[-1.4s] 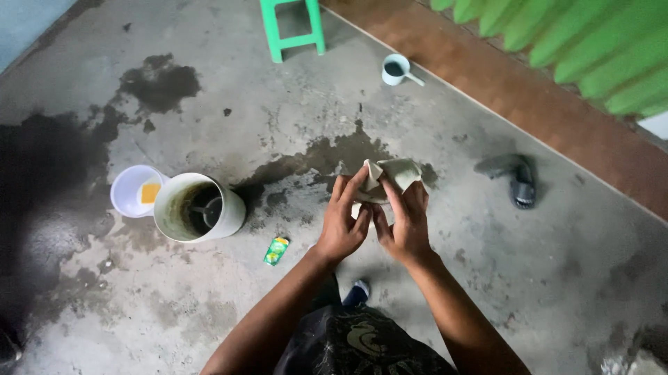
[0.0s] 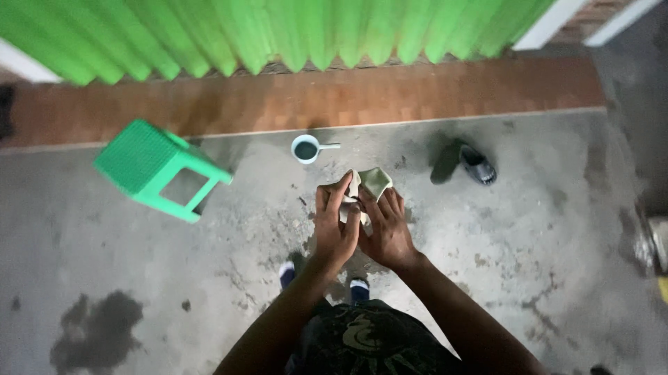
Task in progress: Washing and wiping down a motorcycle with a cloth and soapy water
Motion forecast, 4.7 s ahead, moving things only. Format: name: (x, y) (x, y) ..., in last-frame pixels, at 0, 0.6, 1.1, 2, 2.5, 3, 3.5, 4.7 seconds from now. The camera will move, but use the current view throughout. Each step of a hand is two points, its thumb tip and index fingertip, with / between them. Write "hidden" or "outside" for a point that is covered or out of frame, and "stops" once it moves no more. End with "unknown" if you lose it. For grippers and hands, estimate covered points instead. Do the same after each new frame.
beige wiping cloth: (365, 185) (360, 168) (358, 175) (331, 166) (336, 159) (339, 171) (331, 178) (328, 175)
pale blue-green plastic water dipper: (306, 149) (306, 149) (306, 149) (306, 149) (306, 149) (306, 149) (334, 176) (327, 175)
left hand: (354, 203)/(353, 173) (334, 170)/(352, 142) (351, 164)/(369, 153) (322, 169)/(322, 168) (330, 161)/(334, 161) (320, 180)/(332, 169) (317, 189)/(330, 175) (306, 183)/(316, 180)
right hand: (356, 217)/(355, 192) (338, 189)/(356, 157) (348, 183)/(366, 163) (334, 178)/(338, 173) (323, 167)/(337, 161) (328, 179)/(347, 171) (332, 195)/(343, 202) (310, 201)/(316, 200)

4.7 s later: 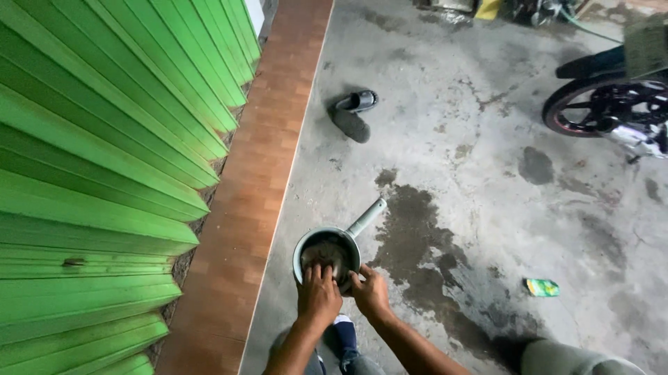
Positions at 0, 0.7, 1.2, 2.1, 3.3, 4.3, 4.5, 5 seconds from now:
beige wiping cloth: (325, 257) (338, 250) (360, 248) (375, 226) (406, 160) (484, 59) (507, 40) outside
pale blue-green plastic water dipper: (327, 257) (341, 293) (403, 306) (408, 249) (495, 86) outside outside outside
left hand: (334, 283)/(330, 270) (341, 281)/(340, 265) (361, 275)/(362, 262) (381, 254)/(373, 240) (416, 184)/(405, 176) (495, 81)/(481, 75) (520, 59)/(503, 53) (521, 13)/(511, 7)
right hand: (354, 277)/(352, 271) (358, 273)/(363, 266) (378, 274)/(383, 269) (391, 249)/(397, 243) (417, 186)/(424, 186) (496, 85)/(494, 85) (510, 72)/(508, 74) (519, 27)/(519, 32)

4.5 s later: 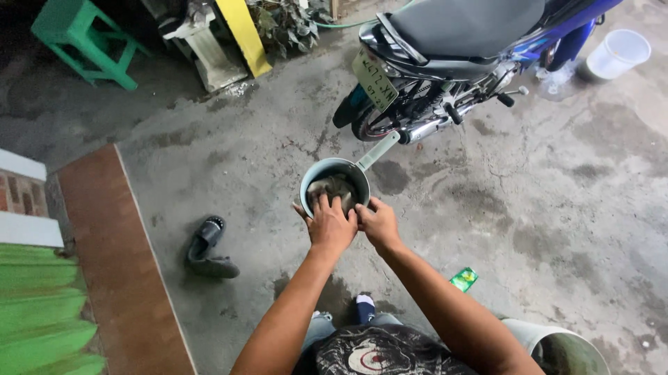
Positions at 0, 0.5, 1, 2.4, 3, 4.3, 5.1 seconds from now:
beige wiping cloth: (332, 191) (317, 139) (324, 86) (331, 43) (337, 50) (336, 43) (335, 44)
pale blue-green plastic water dipper: (335, 189) (321, 138) (329, 85) (335, 46) (340, 51) (340, 48) (342, 53)
left hand: (353, 209)/(337, 199) (331, 157)/(321, 147) (336, 107)/(328, 102) (327, 60)/(330, 61) (331, 64)/(332, 72) (332, 54)/(331, 64) (333, 55)/(330, 56)
right hand: (356, 204)/(357, 198) (340, 157)/(345, 153) (342, 105)/(350, 107) (338, 67)/(351, 74) (341, 66)/(352, 76) (343, 69)/(353, 78) (337, 74)/(350, 76)

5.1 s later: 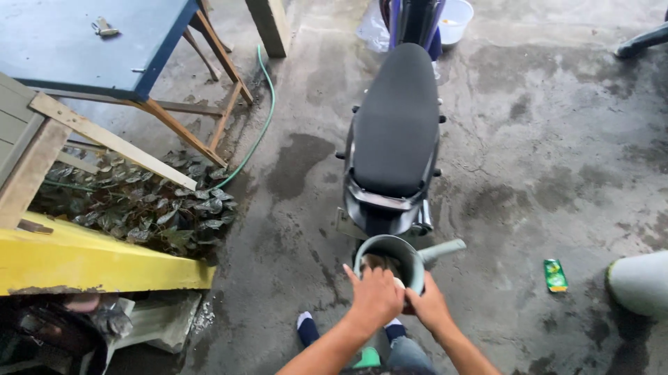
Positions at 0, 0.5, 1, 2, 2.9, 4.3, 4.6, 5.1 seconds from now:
beige wiping cloth: (380, 267) (362, 287) (359, 285) (359, 279) (364, 278) (376, 275) (359, 230) (367, 252)
pale blue-green plastic water dipper: (389, 266) (358, 277) (353, 274) (360, 276) (365, 269) (360, 282) (357, 279) (353, 274)
left hand: (399, 286)/(386, 282) (358, 285)/(354, 276) (354, 284)/(351, 280) (371, 288)/(356, 279) (369, 284)/(362, 283) (338, 286)/(337, 254) (335, 285)/(331, 253) (331, 279)/(328, 249)
right hand: (408, 292)/(411, 274) (367, 306)/(383, 291) (367, 299)/(378, 291) (375, 298)/(381, 288) (371, 298)/(375, 282) (403, 274)/(402, 261) (351, 248)/(356, 234) (362, 245)/(370, 235)

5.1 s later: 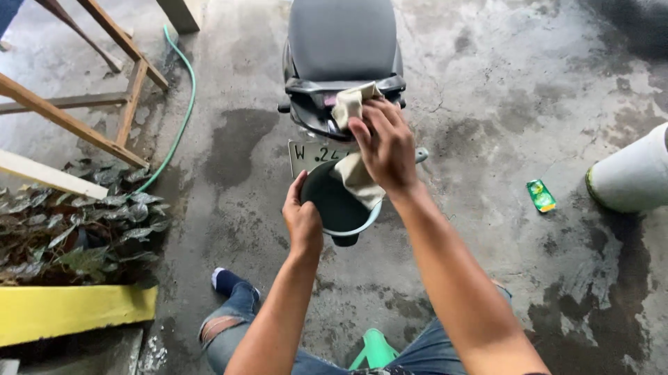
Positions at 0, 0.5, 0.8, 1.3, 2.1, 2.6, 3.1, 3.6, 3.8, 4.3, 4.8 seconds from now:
beige wiping cloth: (356, 135) (360, 154) (349, 137) (340, 190) (331, 131) (355, 136) (358, 148) (362, 143) (369, 156) (356, 206) (350, 202)
pale blue-green plastic water dipper: (340, 198) (337, 200) (338, 199) (339, 196) (340, 198) (340, 198) (338, 197) (333, 194) (335, 196) (340, 199) (338, 180)
left hand: (312, 210)/(301, 171) (309, 210)/(300, 171) (309, 210)/(297, 170) (307, 207)/(291, 165) (319, 205)/(288, 163) (313, 203)/(291, 165) (310, 205)/(298, 167) (305, 202)/(294, 165) (307, 203)/(296, 164) (308, 208)/(301, 165) (299, 196)/(282, 172)
right hand: (348, 122)/(355, 112) (362, 113)/(369, 117) (344, 139)/(342, 123) (325, 206)/(329, 193) (341, 126)/(340, 115) (306, 153)/(318, 117) (349, 126)/(361, 113) (356, 123)/(370, 106) (375, 163)/(378, 145) (357, 190)/(357, 161) (357, 197)/(378, 209)

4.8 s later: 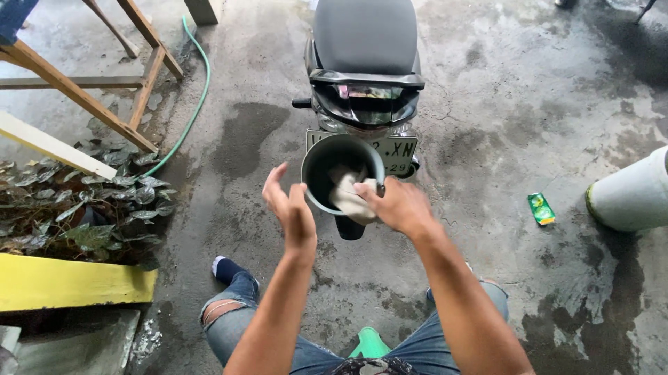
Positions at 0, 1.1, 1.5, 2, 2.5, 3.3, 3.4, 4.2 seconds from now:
beige wiping cloth: (353, 196) (317, 185) (319, 186) (374, 116) (353, 141) (353, 148) (330, 155) (337, 134)
pale blue-green plastic water dipper: (342, 174) (328, 167) (336, 166) (335, 167) (330, 165) (329, 167) (329, 171) (350, 176)
left hand: (305, 186)/(289, 163) (329, 190)/(327, 200) (328, 192)/(335, 202) (324, 186)/(352, 210) (323, 180)/(348, 204) (319, 183)/(347, 206) (318, 186)/(344, 208) (343, 187)/(360, 202)
right hand: (360, 191)/(380, 204) (331, 176)/(333, 168) (323, 183)/(327, 185) (371, 111)/(380, 92) (358, 134)/(371, 136) (346, 142)/(349, 133) (335, 152)/(347, 140) (329, 153)/(349, 159)

